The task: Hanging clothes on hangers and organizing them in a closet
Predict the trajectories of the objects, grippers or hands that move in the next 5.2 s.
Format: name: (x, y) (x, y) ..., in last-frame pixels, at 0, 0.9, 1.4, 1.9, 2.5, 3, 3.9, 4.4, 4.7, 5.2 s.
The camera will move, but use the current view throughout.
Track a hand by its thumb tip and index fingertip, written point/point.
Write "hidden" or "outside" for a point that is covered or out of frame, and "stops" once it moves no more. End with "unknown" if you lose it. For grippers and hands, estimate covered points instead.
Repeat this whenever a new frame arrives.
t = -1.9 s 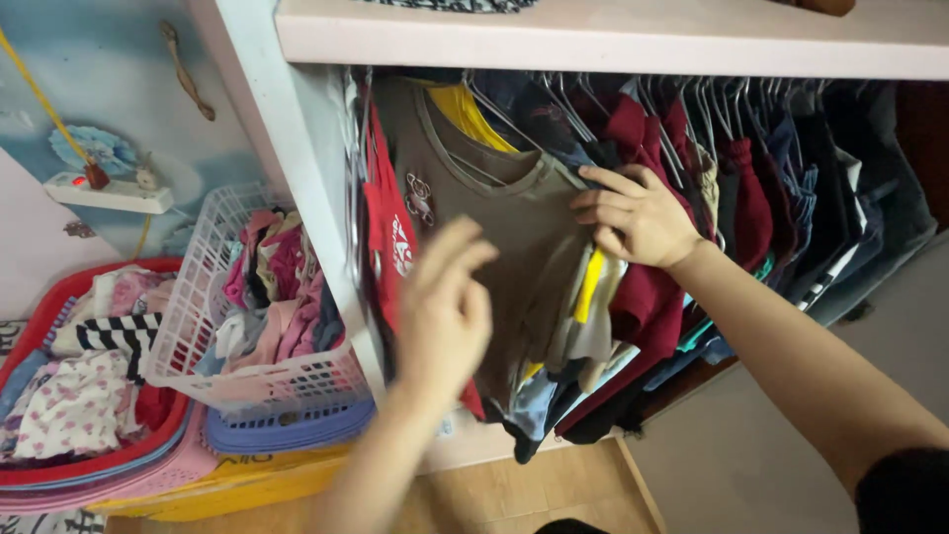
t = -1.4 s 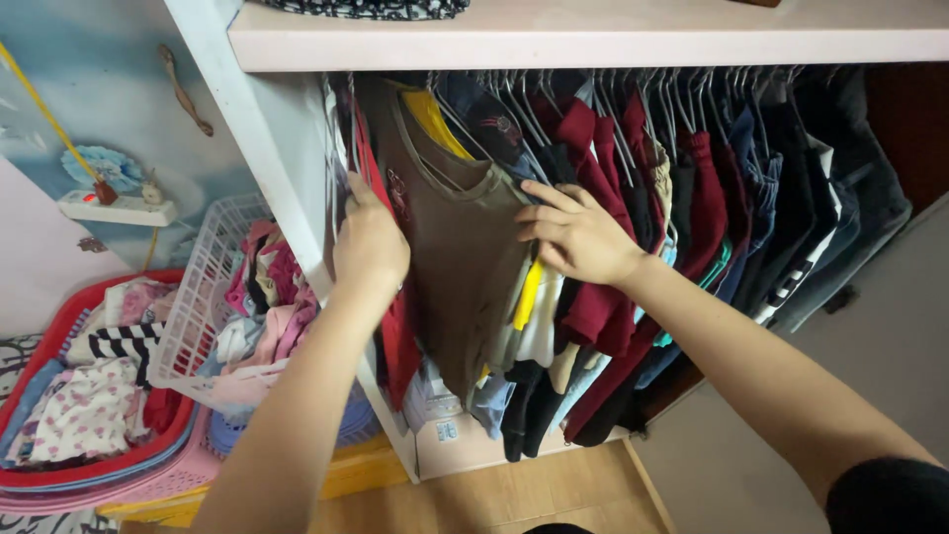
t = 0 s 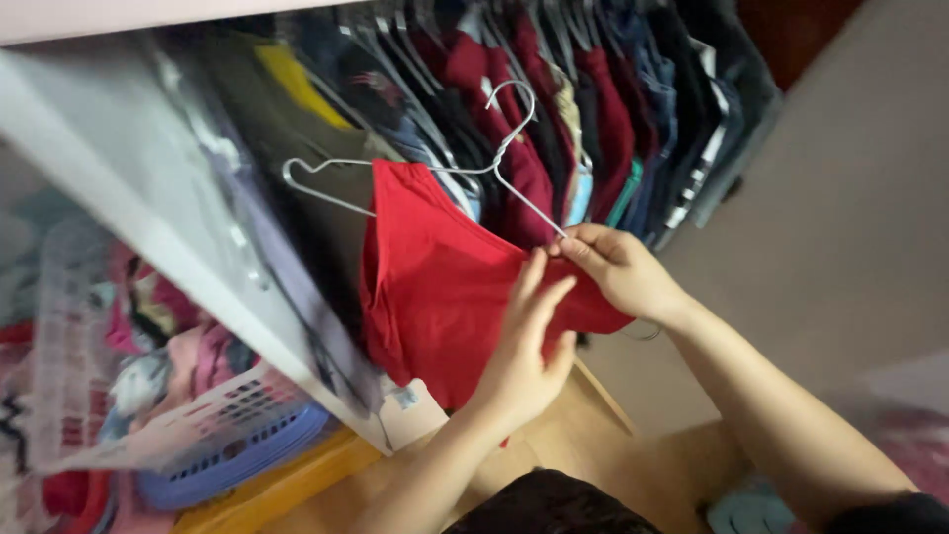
red sleeveless top: (452, 289) (775, 425) (714, 365) (713, 407) (744, 401) (737, 382) (741, 380) (739, 374) (729, 371) (739, 376)
black garment on a wire hanger: hidden hidden hidden hidden (542, 291) (542, 291) (542, 291) (542, 291) (550, 299) (467, 258)
silver wire hanger: (494, 168) (755, 305) (720, 267) (732, 279) (734, 287) (714, 274) (725, 266) (716, 261) (713, 261) (722, 269)
left hand: (568, 336)/(573, 279) (419, 235)/(448, 217) (332, 248)/(373, 210) (303, 245)/(344, 204) (334, 252)/(358, 225) (276, 276)/(306, 240) (422, 243)/(473, 199) (384, 202)/(345, 199) (422, 175)/(372, 169) (267, 172)/(272, 153)
right hand: (563, 243)/(547, 250) (833, 371)/(828, 378) (796, 335)/(788, 336) (807, 347)/(801, 356) (816, 351)/(807, 353) (793, 331)/(784, 335) (805, 325)/(795, 322) (795, 314)/(785, 320) (793, 316)/(781, 318) (797, 327)/(787, 330)

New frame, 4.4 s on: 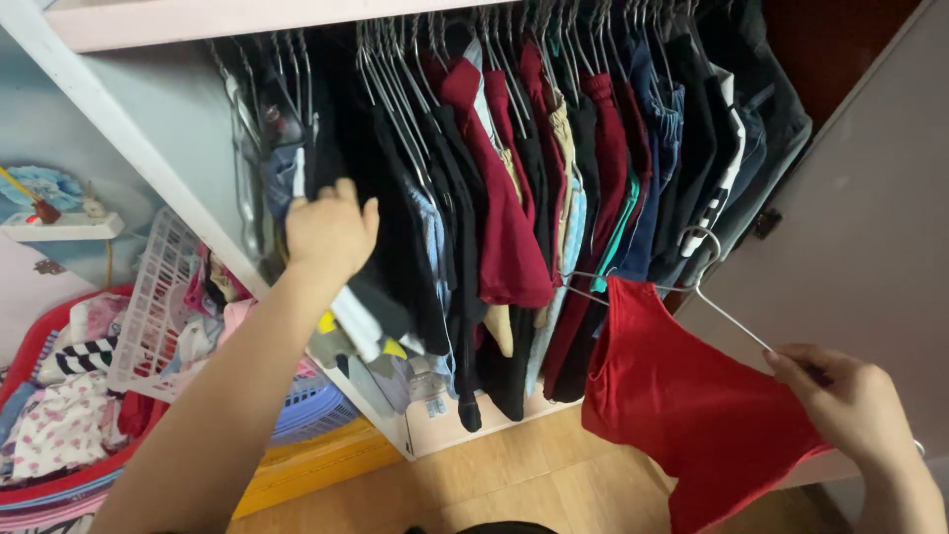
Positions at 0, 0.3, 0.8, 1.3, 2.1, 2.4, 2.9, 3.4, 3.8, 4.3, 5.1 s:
red sleeveless top: (697, 408) (689, 404) (700, 412) (704, 430) (806, 469) (839, 488) (774, 444) (713, 401) (720, 403) (709, 407) (696, 409)
black garment on a wire hanger: (363, 260) (389, 261) (350, 228) (404, 241) (588, 332) (624, 325) (577, 361) (517, 407) (490, 356) (391, 242) (387, 294)
silver wire hanger: (697, 291) (696, 291) (706, 300) (690, 323) (820, 326) (871, 341) (829, 328) (756, 289) (791, 309) (775, 310) (756, 295)
left hand: (374, 200)/(344, 195) (414, 182)/(374, 173) (287, 168)/(294, 154) (343, 197)/(339, 166) (783, 456)/(745, 412) (813, 442)/(776, 405) unknown
right hand: (774, 355)/(769, 362) (773, 357)/(766, 360) (779, 370)/(774, 375) (766, 391)/(760, 391) (869, 427)/(876, 457) (910, 442)/(904, 461) (886, 415)/(870, 441) (807, 367)/(793, 387) (841, 389)/(829, 407) (818, 388)/(807, 412) (797, 369)/(790, 394)

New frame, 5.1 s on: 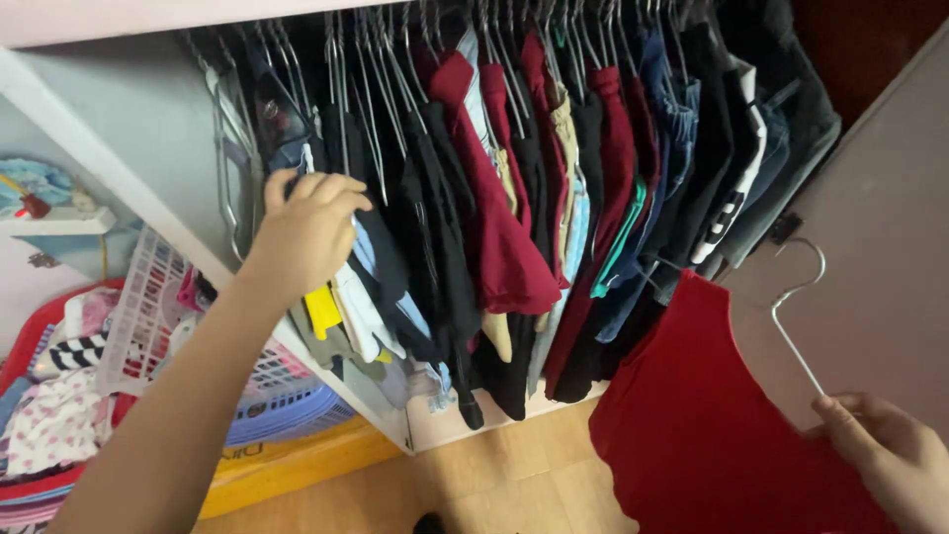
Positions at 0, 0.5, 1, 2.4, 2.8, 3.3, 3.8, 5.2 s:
red sleeveless top: (704, 430) (711, 437) (702, 433) (721, 444) (721, 459) (723, 453) (718, 433) (854, 339)
black satin shorts: hidden hidden hidden (400, 191) (352, 199) (357, 197) (403, 252) (690, 343)
silver wire hanger: (774, 310) (769, 311) (761, 309) (787, 321) (788, 329) (790, 328) (770, 325) (943, 405)
silver wire hanger: hidden hidden hidden hidden hidden hidden (390, 69) (884, 397)
left hand: (346, 221)/(366, 212) (297, 229)/(319, 212) (390, 228)/(430, 212) (425, 213)/(386, 198) (312, 212)/(330, 201) (320, 205)/(327, 162) (399, 149)/(388, 136) outside
right hand: (817, 394)/(808, 419) (807, 394)/(796, 412) (798, 391)/(785, 416) (827, 403)/(807, 425) (831, 411)/(811, 434) (828, 414)/(812, 437) (806, 407)/(792, 429) (938, 525)/(917, 532)

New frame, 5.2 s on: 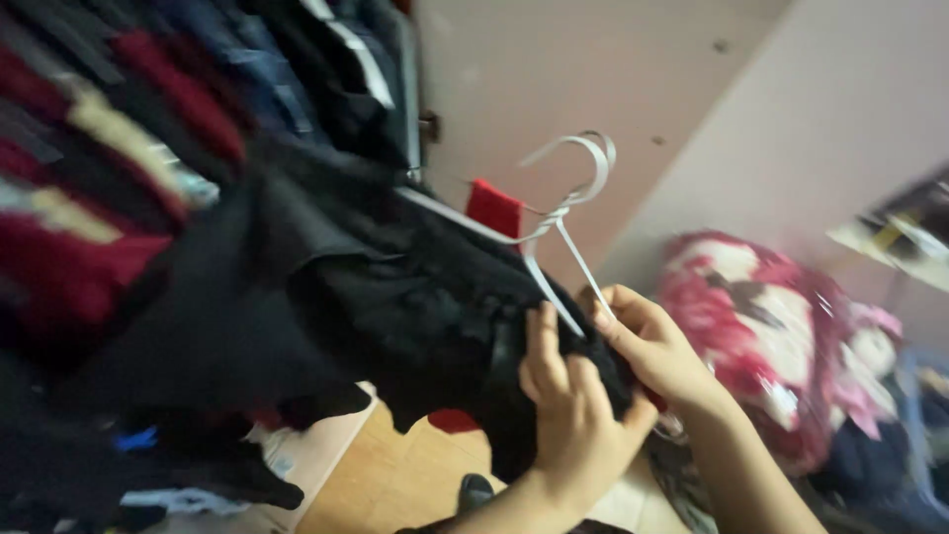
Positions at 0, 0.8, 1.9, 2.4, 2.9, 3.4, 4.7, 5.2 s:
red sleeveless top: (494, 211) (940, 460) outside outside outside outside hidden hidden
black satin shorts: (385, 297) outside outside outside outside outside hidden hidden
silver wire hanger: (560, 225) outside outside outside outside outside hidden hidden
silver wire hanger: (529, 245) outside outside outside outside outside hidden hidden
left hand: (638, 388)/(587, 370) (662, 500)/(659, 509) outside outside outside outside unknown
right hand: (596, 311)/(592, 322) outside outside outside outside outside unknown

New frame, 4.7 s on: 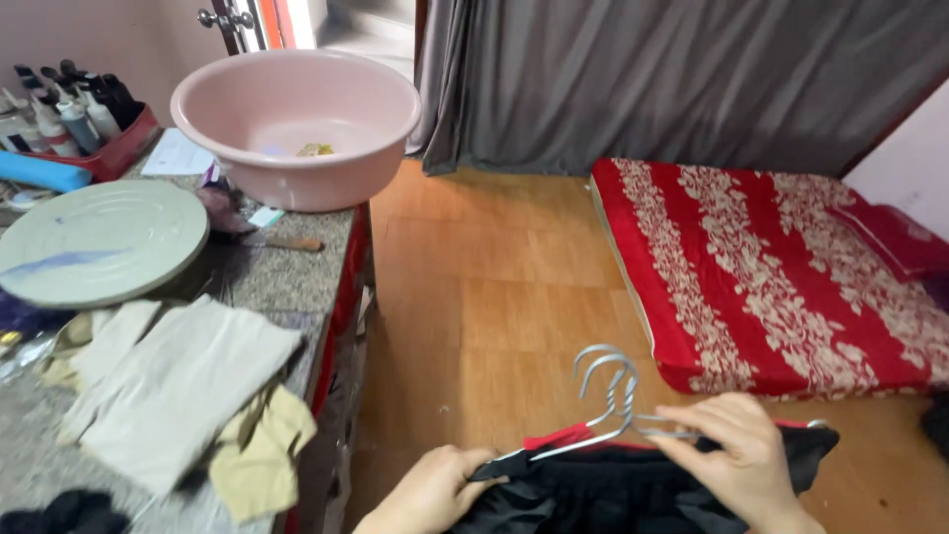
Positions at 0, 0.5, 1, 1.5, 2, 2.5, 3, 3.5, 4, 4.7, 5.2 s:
red sleeveless top: (560, 439) (510, 219) (408, 97) (406, 81) (421, 80) (413, 86) (419, 106) (422, 110) (413, 108) (416, 106) (395, 80)
black satin shorts: (623, 497) (514, 209) (444, 118) (410, 134) (399, 123) (397, 126) (380, 154) (368, 166) (373, 177) (374, 170) (375, 114)
silver wire hanger: (611, 415) (498, 120) (427, 72) (360, 77) (380, 65) (391, 71) (373, 103) (350, 115) (352, 124) (359, 117) (352, 47)
silver wire hanger: (626, 429) (513, 124) (436, 76) (364, 83) (388, 69) (394, 75) (378, 107) (354, 119) (358, 127) (364, 121) (359, 50)
left hand: (501, 478)/(499, 478) (434, 202)/(433, 210) (391, 141)/(395, 134) (363, 137)/(363, 136) (363, 119)/(368, 127) (358, 134)/(363, 123) (333, 161)/(342, 154) (328, 174)/(335, 174) (324, 190)/(333, 182) (338, 175)/(346, 179) (346, 107)/(353, 111)
right hand: (646, 437)/(656, 413) (567, 117)/(595, 75) (502, 47)/(491, 35) (478, 79)/(475, 65) (454, 59)/(457, 58) (437, 63)/(432, 59) (450, 92)/(445, 93) (458, 95)/(444, 94) (450, 75)/(440, 69) (446, 66)/(437, 70) (443, 21)/(438, 25)

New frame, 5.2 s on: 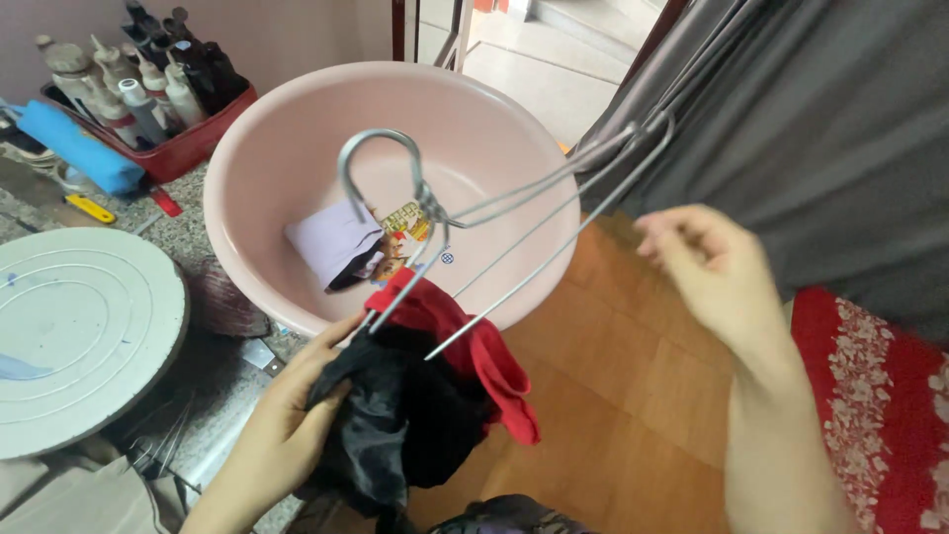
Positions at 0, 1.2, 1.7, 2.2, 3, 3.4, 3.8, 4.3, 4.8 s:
red sleeveless top: (474, 356) (524, 161) (508, 220) (458, 189) hidden hidden hidden hidden hidden
black satin shorts: (393, 423) (452, 264) (423, 80) (522, 213) hidden hidden hidden hidden hidden
silver wire hanger: (437, 225) hidden (763, 158) (613, 108) outside hidden hidden hidden hidden
silver wire hanger: (448, 236) hidden (745, 182) (613, 131) outside hidden hidden hidden hidden
left hand: (347, 378)/(368, 371) (393, 125)/(405, 127) outside (445, 244)/(414, 230) unknown

